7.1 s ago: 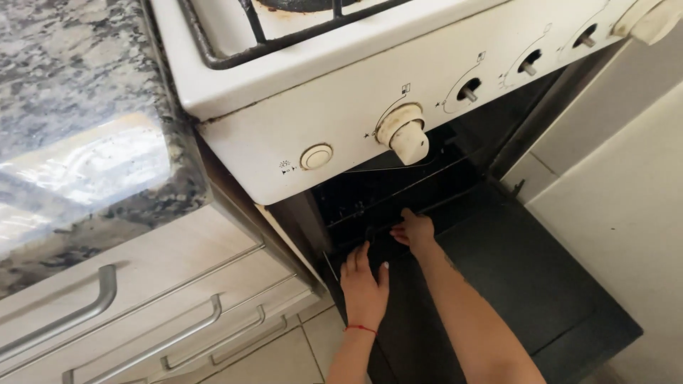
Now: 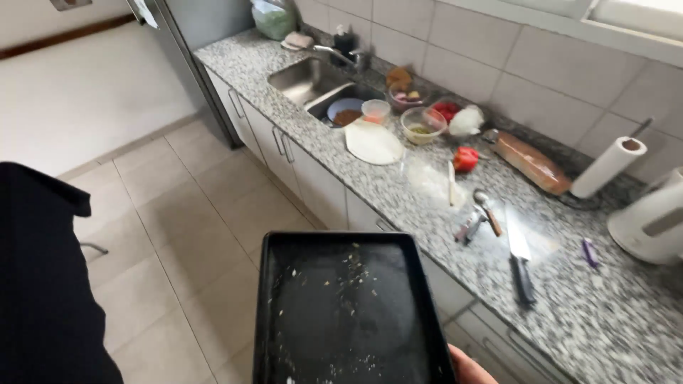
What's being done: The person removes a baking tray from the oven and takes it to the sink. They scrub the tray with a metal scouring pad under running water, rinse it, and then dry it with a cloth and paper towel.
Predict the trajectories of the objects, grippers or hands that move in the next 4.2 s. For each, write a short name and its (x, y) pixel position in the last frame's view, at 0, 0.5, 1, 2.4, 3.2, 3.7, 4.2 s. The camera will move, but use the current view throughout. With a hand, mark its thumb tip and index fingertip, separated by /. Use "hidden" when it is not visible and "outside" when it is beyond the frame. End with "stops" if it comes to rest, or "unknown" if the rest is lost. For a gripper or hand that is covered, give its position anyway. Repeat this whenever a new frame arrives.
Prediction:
black baking tray: hidden (288, 233) (219, 81) (286, 75) (288, 47) (289, 30) (289, 30)
yellow sponge: hidden hidden hidden (337, 49) (337, 49) (343, 59) (331, 31)

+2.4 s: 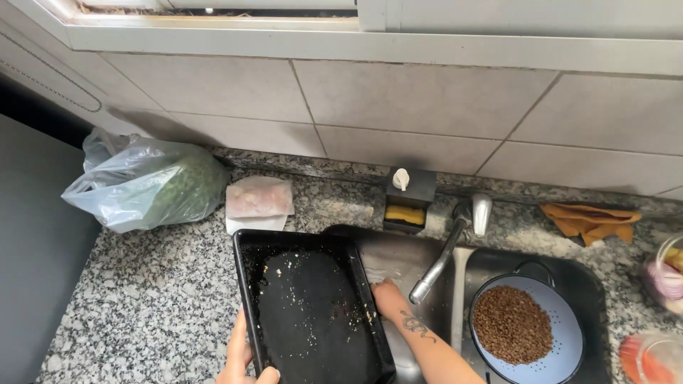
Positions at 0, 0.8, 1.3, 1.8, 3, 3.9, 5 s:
black baking tray: (309, 311) (319, 314) (312, 298) (312, 298) (312, 298) (312, 298) (315, 337)
yellow sponge: (404, 215) (404, 215) (408, 210) (351, 173) (347, 202) stops
metal scouring pad: hidden hidden hidden hidden (410, 195) (471, 282) (296, 351)
left hand: (269, 366)/(240, 302) (274, 313)/(235, 288) (390, 204)/(391, 209) (338, 189)/(329, 182) (394, 175)/(405, 166) (462, 233)/(480, 192) (256, 345)/(236, 314)
right hand: (385, 300)/(376, 298) (467, 216)/(480, 184) (451, 220)/(456, 184) (404, 221)/(401, 208) (417, 184)/(422, 182) (481, 286)/(486, 275) (301, 371)/(285, 358)

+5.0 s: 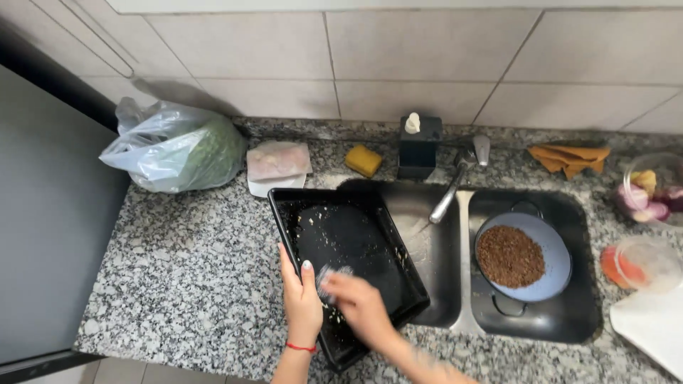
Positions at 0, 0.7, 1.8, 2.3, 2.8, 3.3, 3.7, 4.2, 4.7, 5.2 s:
black baking tray: (347, 267) (344, 253) (337, 257) (338, 245) (334, 248) (337, 251) (334, 249) (343, 256) (342, 268) (345, 268)
metal scouring pad: (331, 281) (326, 256) (370, 230) (326, 221) (364, 204) (382, 228) (379, 221) (336, 266) (382, 260) (354, 322)
right hand: (336, 299)/(323, 285) (333, 268)/(324, 257) (375, 237)/(368, 227) (332, 234)/(323, 223) (367, 207)/(365, 202) (386, 234)/(383, 233) (384, 225)/(380, 222) (346, 280)/(334, 276) (386, 269)/(377, 259) (358, 331)/(351, 326)

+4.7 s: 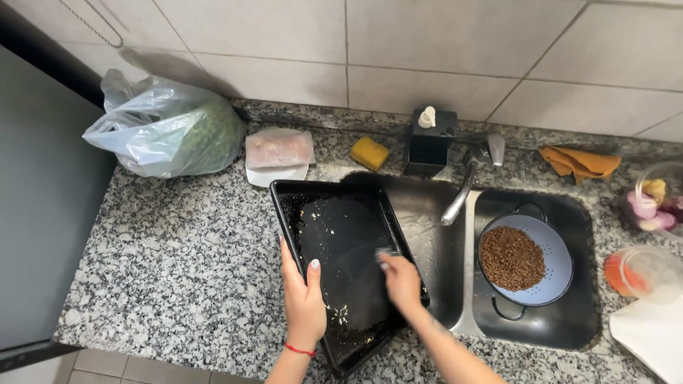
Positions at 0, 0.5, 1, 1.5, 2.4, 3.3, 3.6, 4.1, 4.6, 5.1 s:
black baking tray: (347, 267) (351, 268) (352, 270) (348, 269) (343, 260) (340, 255) (343, 253) (344, 262) (346, 269) (348, 270)
metal scouring pad: (384, 257) (358, 325) (318, 253) (291, 226) (333, 239) (366, 205) (293, 205) (370, 236) (392, 278) (351, 340)
left hand: (311, 263)/(281, 242) (314, 265)/(284, 242) (291, 268)/(281, 243) stops
right hand: (388, 267)/(380, 256) (359, 332)/(353, 326) (329, 260)/(314, 255) (301, 234)/(290, 221) (344, 248)/(334, 240) (372, 208)/(367, 201) (313, 229)/(292, 218) (378, 250)/(369, 236) (398, 290)/(391, 277) (371, 346)/(349, 353)

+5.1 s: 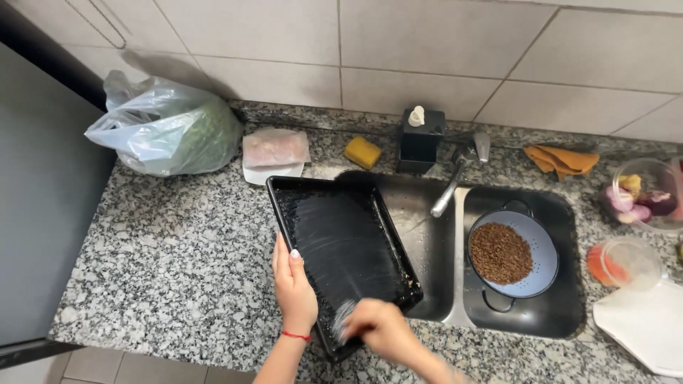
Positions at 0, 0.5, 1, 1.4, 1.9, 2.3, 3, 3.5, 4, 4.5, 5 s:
black baking tray: (341, 256) (343, 256) (345, 253) (343, 254) (343, 255) (344, 246) (342, 236) (337, 235) (337, 236) (340, 256) (344, 262)
metal scouring pad: (345, 319) (341, 270) (402, 211) (402, 211) (402, 211) (402, 211) (397, 249) (376, 204) (367, 193) (396, 286) (350, 324)
right hand: (365, 331)/(344, 337) (351, 282)/(341, 278) (462, 161)/(487, 136) (487, 150)/(480, 124) (486, 152)/(480, 124) (437, 203)/(430, 208) (398, 264)/(395, 254) (380, 219)/(375, 212) (370, 201)/(365, 192) (395, 293)/(396, 295) (363, 332)/(352, 336)

